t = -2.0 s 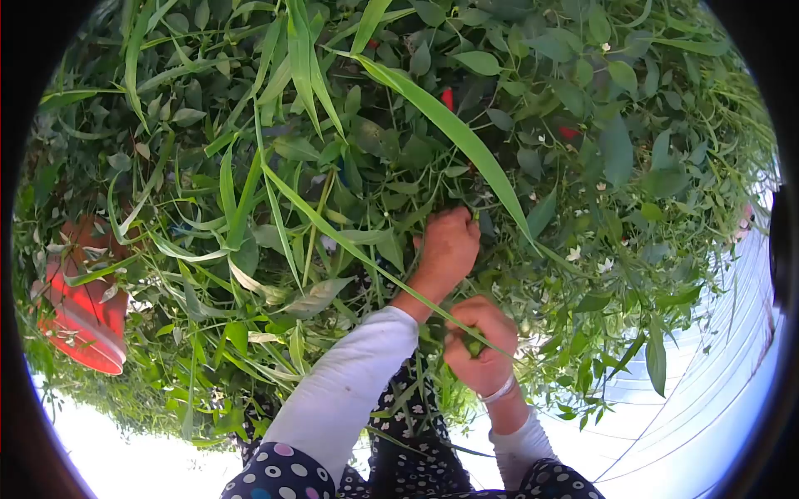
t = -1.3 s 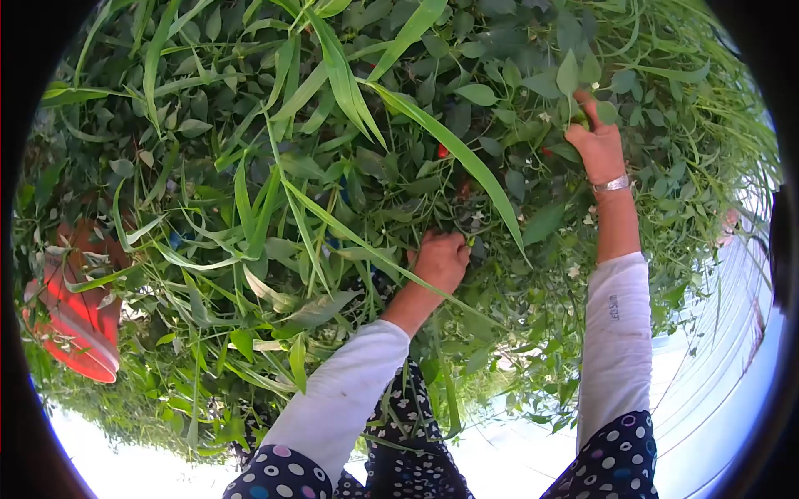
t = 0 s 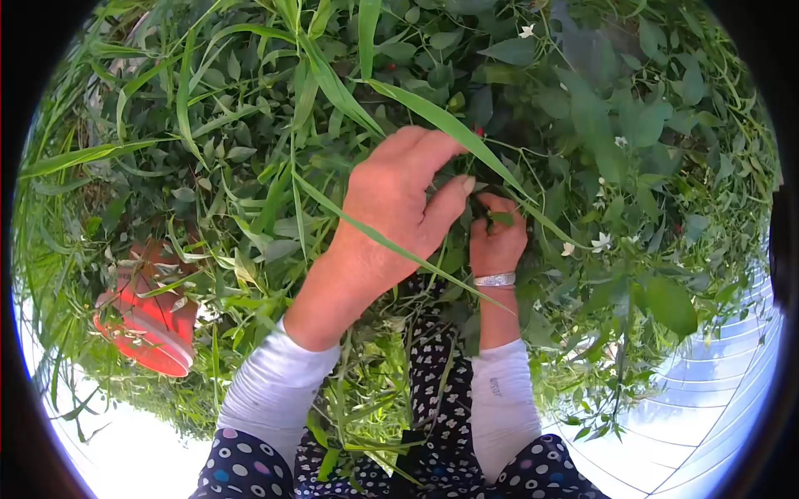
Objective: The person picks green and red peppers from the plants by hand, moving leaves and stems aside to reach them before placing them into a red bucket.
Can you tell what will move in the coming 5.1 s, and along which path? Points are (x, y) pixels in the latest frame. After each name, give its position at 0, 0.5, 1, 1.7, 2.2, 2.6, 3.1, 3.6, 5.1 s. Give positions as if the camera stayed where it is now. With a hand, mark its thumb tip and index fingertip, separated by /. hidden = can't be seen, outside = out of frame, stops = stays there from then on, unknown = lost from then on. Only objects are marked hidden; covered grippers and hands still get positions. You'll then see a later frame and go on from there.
handful of green peppers: (499, 220) (466, 254) (411, 248) (409, 257) (428, 276) (444, 279) (436, 265) (440, 264) (579, 246)
red pepper: (479, 131) (479, 131) (450, 161) (405, 209) (400, 229) (414, 264) (421, 126) (361, 130) hidden
left hand: (466, 193)/(470, 158) (425, 214)/(455, 181) (466, 130)/(455, 97) (430, 226)/(423, 217) (427, 249)/(420, 237) (431, 296)/(431, 287) (404, 109)/(423, 96) (387, 149)/(384, 146) (442, 186)/(458, 154)
right hand: (486, 217)/(486, 196) (458, 248)/(491, 210) (405, 252)/(420, 218) (399, 256)/(415, 223) (442, 248)/(426, 213) (462, 237)/(443, 224) (464, 233)/(452, 229) (467, 232)/(456, 229) (620, 216)/(602, 165)

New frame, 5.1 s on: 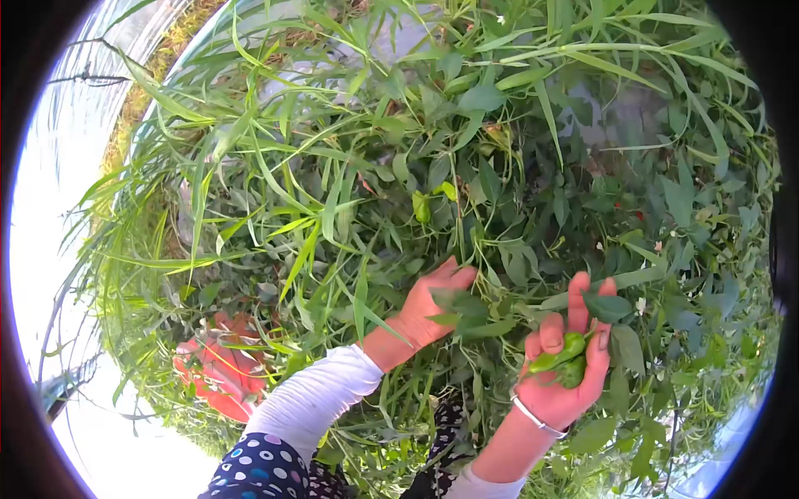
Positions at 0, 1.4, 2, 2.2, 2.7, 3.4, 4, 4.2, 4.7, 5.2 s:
handful of green peppers: (563, 358) hidden (381, 362) (405, 351) (407, 423) (389, 368) (400, 354) (375, 372) (368, 469) (330, 456)
red pepper: hidden (383, 422) (392, 438) (392, 441) (387, 445) (400, 450) (391, 449) (379, 443) (357, 425) (343, 406)
left hand: (468, 301)/(480, 273) (387, 424)/(382, 385) (394, 439)/(397, 425) (391, 440)/(395, 427) (384, 444)/(388, 433) (396, 448)/(400, 437) (388, 448)/(390, 438) (378, 443)/(380, 432) (357, 432)/(371, 428) (335, 406)/(357, 403)
right hand: (604, 327)/(598, 273) (439, 392)/(414, 368) (384, 370)/(379, 346) (407, 361)/(403, 339) (402, 420)/(402, 408) (383, 381)/(395, 366) (395, 372)/(409, 351) (362, 385)/(387, 368) (359, 471)/(375, 454) (317, 461)/(343, 438)

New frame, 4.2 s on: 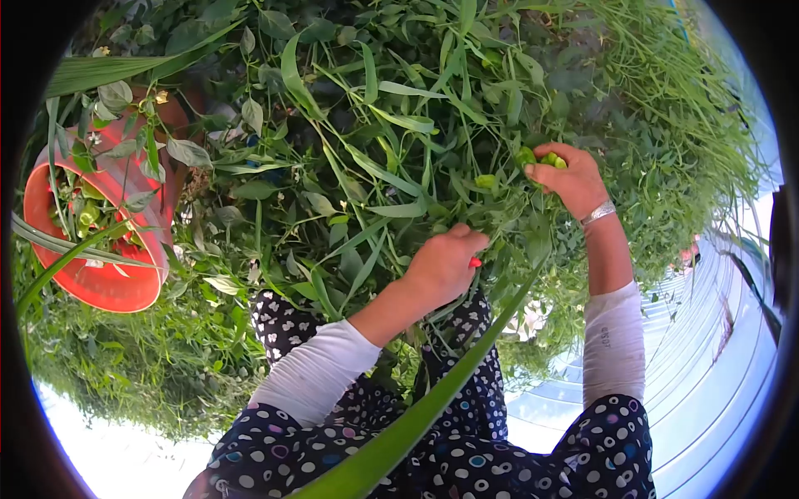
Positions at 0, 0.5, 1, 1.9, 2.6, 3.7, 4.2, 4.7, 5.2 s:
handful of green peppers: (544, 161) (525, 280) (485, 277) hidden hidden hidden hidden hidden hidden
red pepper: (474, 263) (457, 239) (433, 213) (468, 267) (465, 269) (464, 266) (464, 257) (483, 243) (504, 234)
handful of green peppers: hidden hidden hidden hidden hidden (486, 165) (513, 175) (525, 232) (528, 247)
left hand: (470, 264)/(483, 245) (485, 240)/(480, 239) (453, 206)/(467, 206) (474, 279)/(483, 265) (471, 279)/(476, 269) (469, 275)/(476, 268) (474, 263)/(479, 252) (482, 244)/(502, 190) (504, 235)/(530, 202)
right hand: (527, 172)/(532, 163) (518, 287)/(515, 262) (479, 289)/(466, 254) (461, 74)/(447, 61) (503, 173)/(504, 157) (495, 189)/(496, 158) (516, 192)/(514, 162) (516, 239)/(521, 228) (520, 246)/(524, 238)

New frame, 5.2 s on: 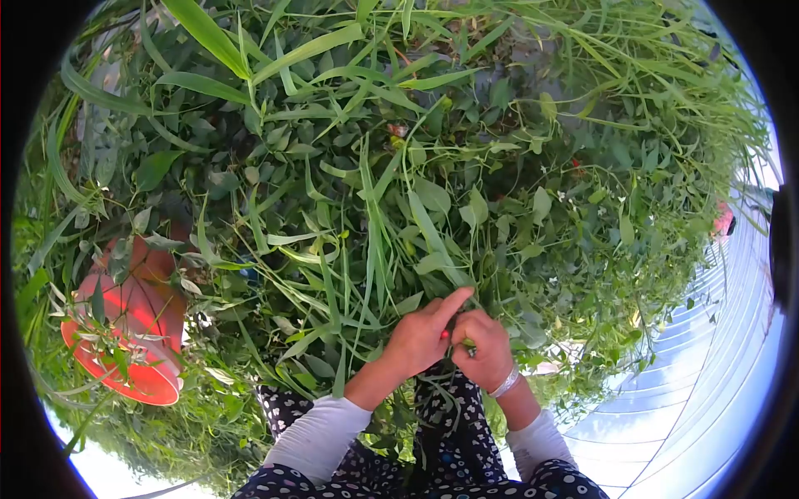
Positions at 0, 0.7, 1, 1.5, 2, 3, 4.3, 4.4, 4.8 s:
red pepper: (444, 334) (456, 329) (424, 309) (437, 318) (430, 318) (413, 319) (415, 315) (414, 314) (427, 313)
handful of green peppers: (469, 346) (478, 349) (454, 412) (479, 122) (500, 150) (555, 240) (489, 270) (480, 295) (475, 319)
left hand: (449, 332)/(470, 294) (466, 327)/(473, 316) (436, 313)/(445, 303) (438, 314)/(445, 305) (393, 284)/(394, 269) (433, 330)/(441, 318) (442, 322)/(442, 293) (447, 319)/(439, 272) (451, 308)/(453, 285)
right hand: (463, 344)/(462, 339) (475, 349)/(470, 344) (452, 411)/(454, 404) (457, 100)/(458, 102) (451, 246)/(429, 225) (558, 202)/(562, 158) (479, 283)/(476, 262) (467, 303)/(464, 285) (461, 326)/(457, 317)

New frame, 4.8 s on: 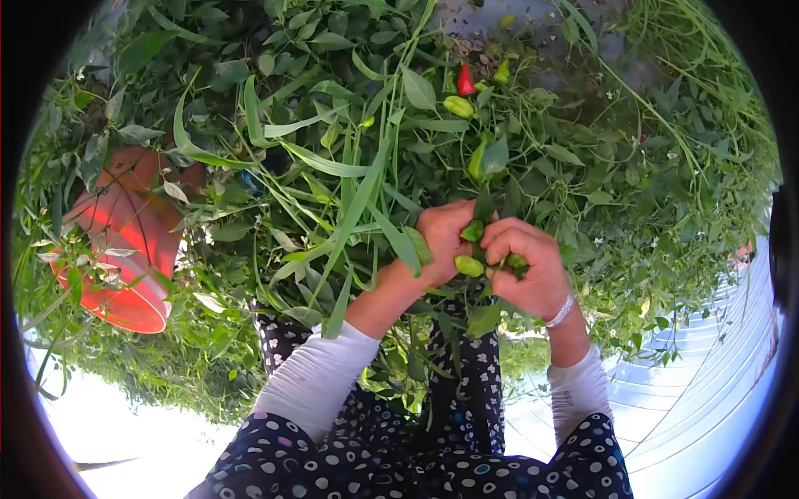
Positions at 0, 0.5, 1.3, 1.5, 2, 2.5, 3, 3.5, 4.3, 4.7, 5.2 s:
red pepper: (455, 246) (467, 249) (465, 257) (463, 259) (461, 260) (461, 260) (460, 262) (459, 261) (461, 266) (461, 270) (450, 272)
handful of green peppers: (514, 262) (595, 227) (551, 60) (512, 75) (503, 85) (512, 94) hidden hidden (510, 70) (511, 91) (512, 123)
red pepper: (466, 81) (466, 81) (466, 81) (466, 81) (466, 81) (466, 81) (466, 81) (466, 81) (466, 81) (465, 94) (464, 110)
left hand: (485, 244)/(492, 217) (465, 251)/(469, 241) (458, 264)/(466, 250) (457, 264)/(462, 251) (456, 264)/(460, 253) (458, 263)/(463, 252) (459, 264)/(461, 255) (452, 268)/(458, 255) (452, 270)/(458, 259) (453, 273)/(462, 261) (454, 271)/(451, 261)
right hand: (496, 267)/(494, 255) (600, 196)/(588, 198) (532, 26)/(517, 21) (494, 57)/(503, 62) (485, 77)/(498, 69) (494, 84)/(486, 57) (488, 97)/(482, 61) (478, 92)/(470, 65) (485, 62)/(489, 60) (462, 122)/(472, 104) (487, 133)/(488, 115)

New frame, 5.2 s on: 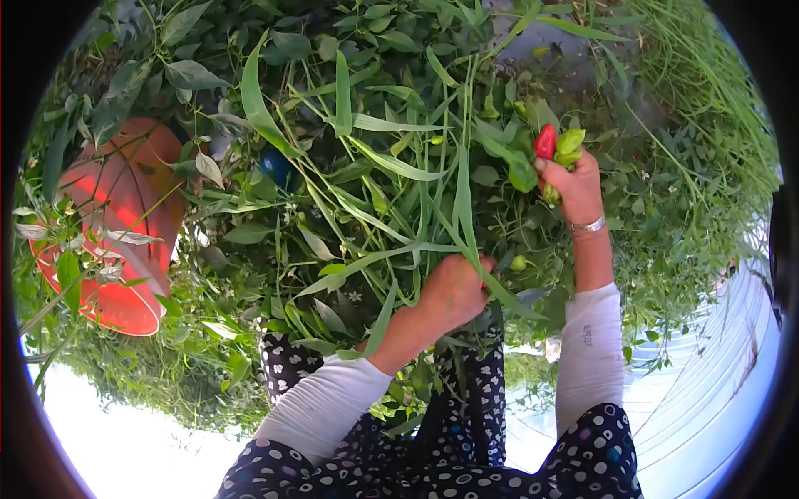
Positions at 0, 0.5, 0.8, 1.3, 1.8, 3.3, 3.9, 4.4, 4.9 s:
red pepper: (484, 287) (465, 279) (462, 279) (457, 280) (455, 282) (458, 281) (458, 279) (461, 286) (464, 286)
slim green pepper: hidden (512, 100) (512, 100) (512, 100) (512, 100) (500, 99) (556, 121) (568, 207) (543, 172)
left hand: (489, 286)/(486, 276) (477, 278)/(473, 270) (478, 282)/(475, 268) (463, 283)/(464, 270) (471, 278)/(465, 266) (468, 284)/(465, 266) (462, 285)/(466, 263) (467, 288)/(462, 277) (472, 286)/(464, 279)
right hand: (542, 161)/(541, 145) (129, 454)/(92, 412) (328, 217)/(327, 202) (522, 122)/(526, 97) (523, 120)/(524, 103) (501, 114)/(507, 90) (537, 133)/(540, 115) (544, 193)/(549, 196) (522, 181)/(526, 163)

